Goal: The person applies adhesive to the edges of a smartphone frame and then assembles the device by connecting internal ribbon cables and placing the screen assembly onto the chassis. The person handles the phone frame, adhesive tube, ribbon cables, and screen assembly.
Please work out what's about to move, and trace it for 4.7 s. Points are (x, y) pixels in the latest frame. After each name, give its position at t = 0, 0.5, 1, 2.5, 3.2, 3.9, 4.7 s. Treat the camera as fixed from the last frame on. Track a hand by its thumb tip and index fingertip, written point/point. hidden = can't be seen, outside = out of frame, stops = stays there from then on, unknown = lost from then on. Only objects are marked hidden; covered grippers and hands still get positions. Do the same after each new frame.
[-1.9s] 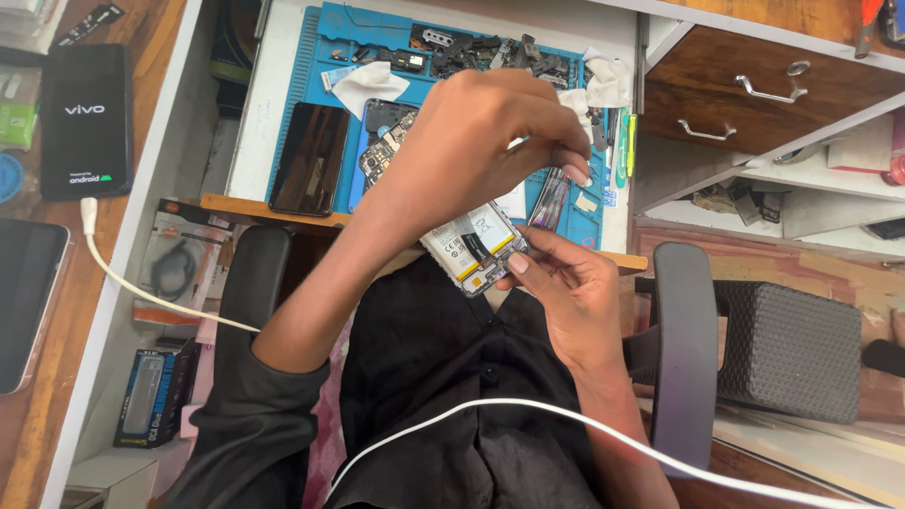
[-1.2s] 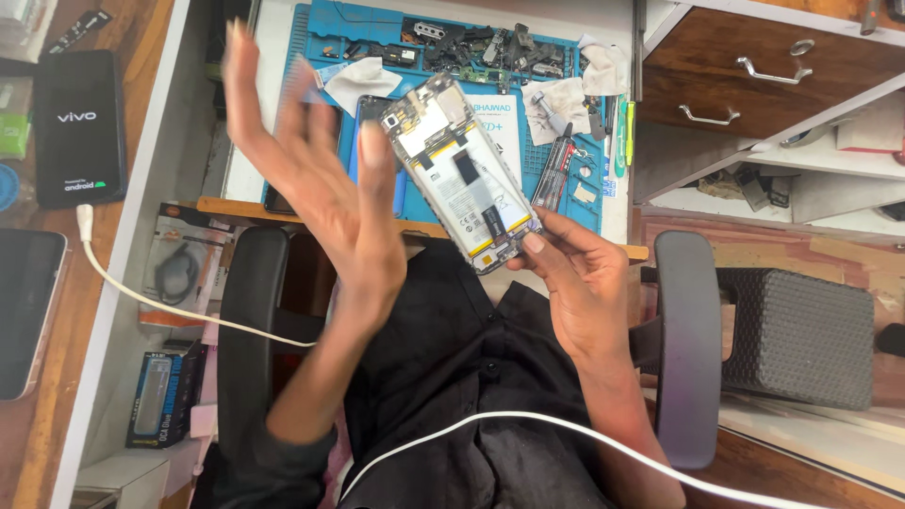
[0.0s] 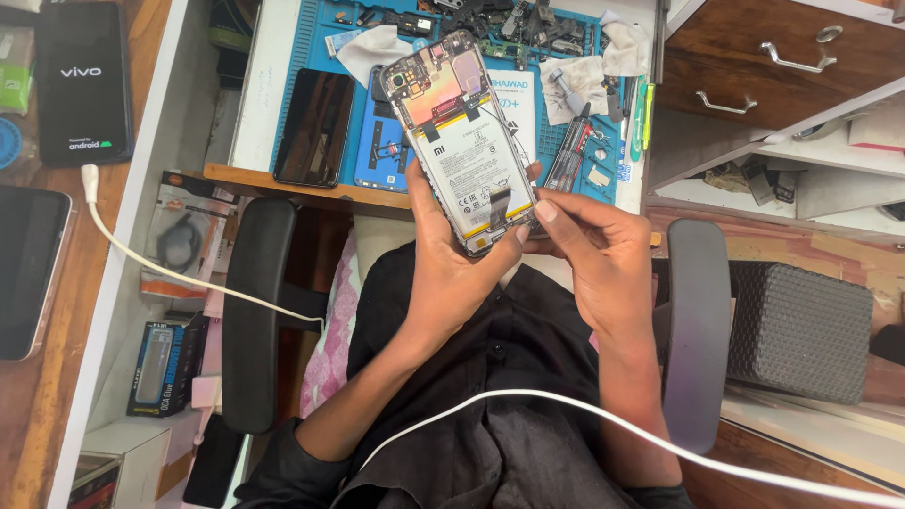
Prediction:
opened phone chassis with exposed battery: (458, 144) (450, 146) (444, 145) (379, 140) (361, 167) (233, 141) (456, 183)
dark Vivo smartphone: (85, 85) (85, 85) (85, 85) (85, 85) (85, 85) (289, 19) (593, 54)
white charging cable: (177, 276) (177, 276) (177, 276) (177, 276) (177, 276) (232, 283) (340, 297)
left hand: (522, 231)/(441, 137) (521, 221)/(439, 140) (519, 225)/(435, 150) (463, 218)/(361, 152) (458, 245)/(365, 178) (367, 196)/(233, 151) (513, 268)/(420, 175)
right hand: (547, 210)/(536, 191) (538, 215)/(527, 193) (529, 225)/(527, 195) (508, 169)/(481, 167) (336, 198)/(355, 194) (329, 65)/(332, 83) (595, 115)/(570, 105)

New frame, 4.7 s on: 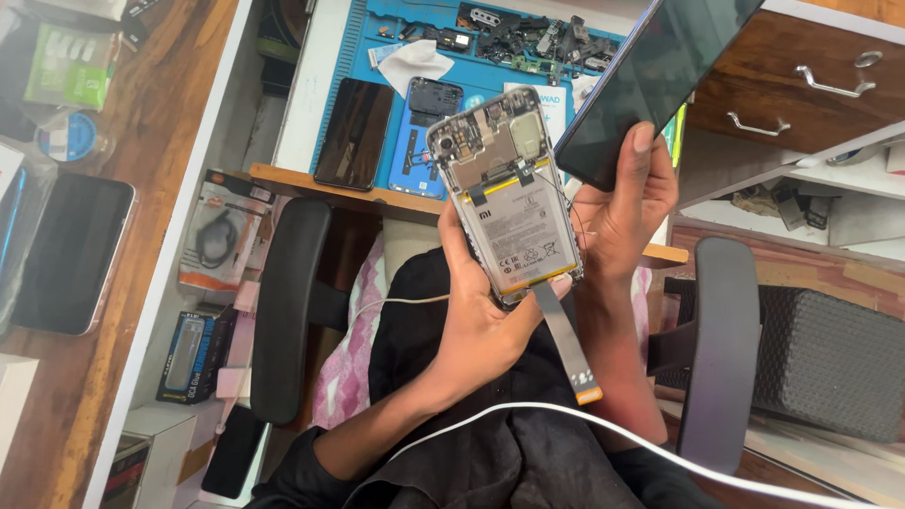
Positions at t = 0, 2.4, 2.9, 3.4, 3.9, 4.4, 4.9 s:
opened phone chassis with exposed battery: (506, 195) (294, 198) (342, 199) (266, 175) (301, 158) (288, 148) (404, 146)
white charging cable: (403, 300) (326, 329) (326, 329) (326, 331) hidden hidden hidden
left hand: (558, 282)/(470, 186) (324, 279)/(297, 173) (369, 294)/(331, 163) (324, 273)/(247, 123) (363, 264)/(292, 121) (359, 243)/(277, 131) (456, 244)/(402, 126)

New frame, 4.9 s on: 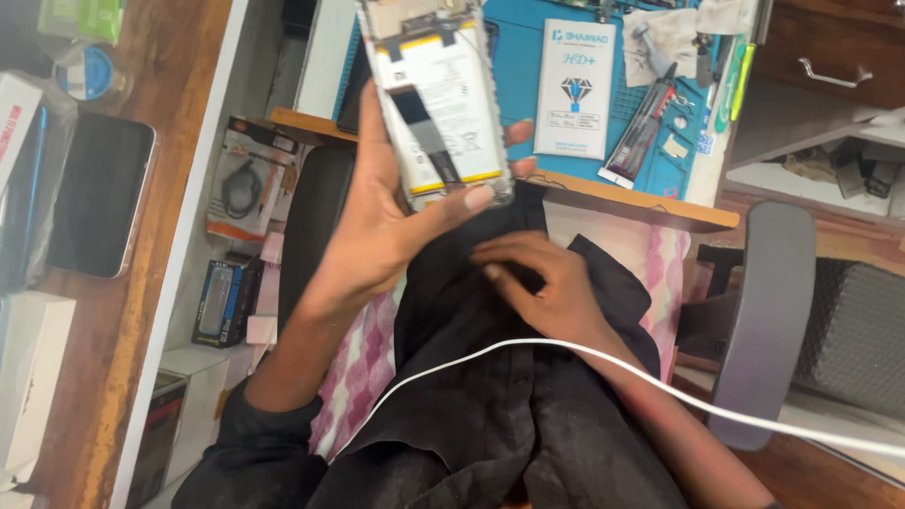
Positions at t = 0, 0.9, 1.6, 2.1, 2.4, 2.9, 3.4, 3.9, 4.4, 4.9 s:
opened phone chassis with exposed battery: (434, 88) (505, 97) (504, 112) (519, 126) (535, 146) (537, 154) (537, 159) (555, 166) (555, 173) (568, 183)
left hand: (488, 193)/(432, 67) (563, 217)/(496, 77) (566, 229)/(472, 103) (567, 237)/(490, 113) (564, 248)/(500, 125) (561, 248)/(499, 123) (562, 252)/(509, 132) (568, 262)/(531, 139) (561, 264)/(538, 150) (570, 278)/(549, 165)
right hand: (494, 274)/(484, 257) (625, 202)/(616, 116) (581, 207)/(581, 140) (580, 205)/(579, 155) (594, 197)/(585, 170) (588, 194)/(585, 165) (587, 187)/(587, 164) (603, 179)/(602, 167) (605, 169)/(600, 164) (644, 158)/(648, 136)

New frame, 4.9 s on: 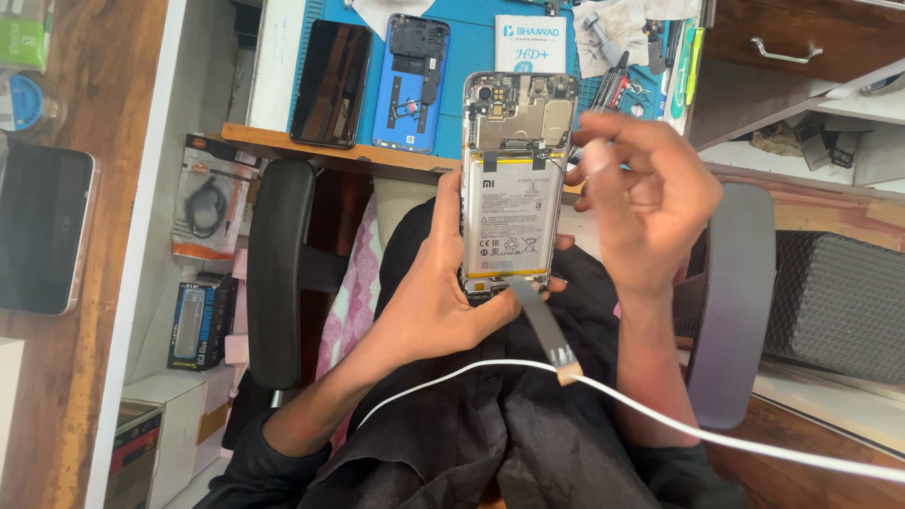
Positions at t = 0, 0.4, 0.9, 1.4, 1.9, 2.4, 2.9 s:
opened phone chassis with exposed battery: (515, 184) (507, 190) (502, 188) (499, 188) (500, 188) (489, 180) (489, 181)
left hand: (523, 283)/(494, 165) (519, 280)/(474, 160) (524, 277)/(489, 167) (523, 271)/(478, 168) (513, 276)/(475, 168) (508, 270)/(462, 154) (507, 269)/(467, 157)
right hand: (589, 154)/(594, 129) (548, 173)/(563, 170) (565, 166)/(568, 149) (536, 174)/(551, 159) (537, 166)/(558, 129) (580, 149)/(545, 132) (540, 185)/(537, 158)

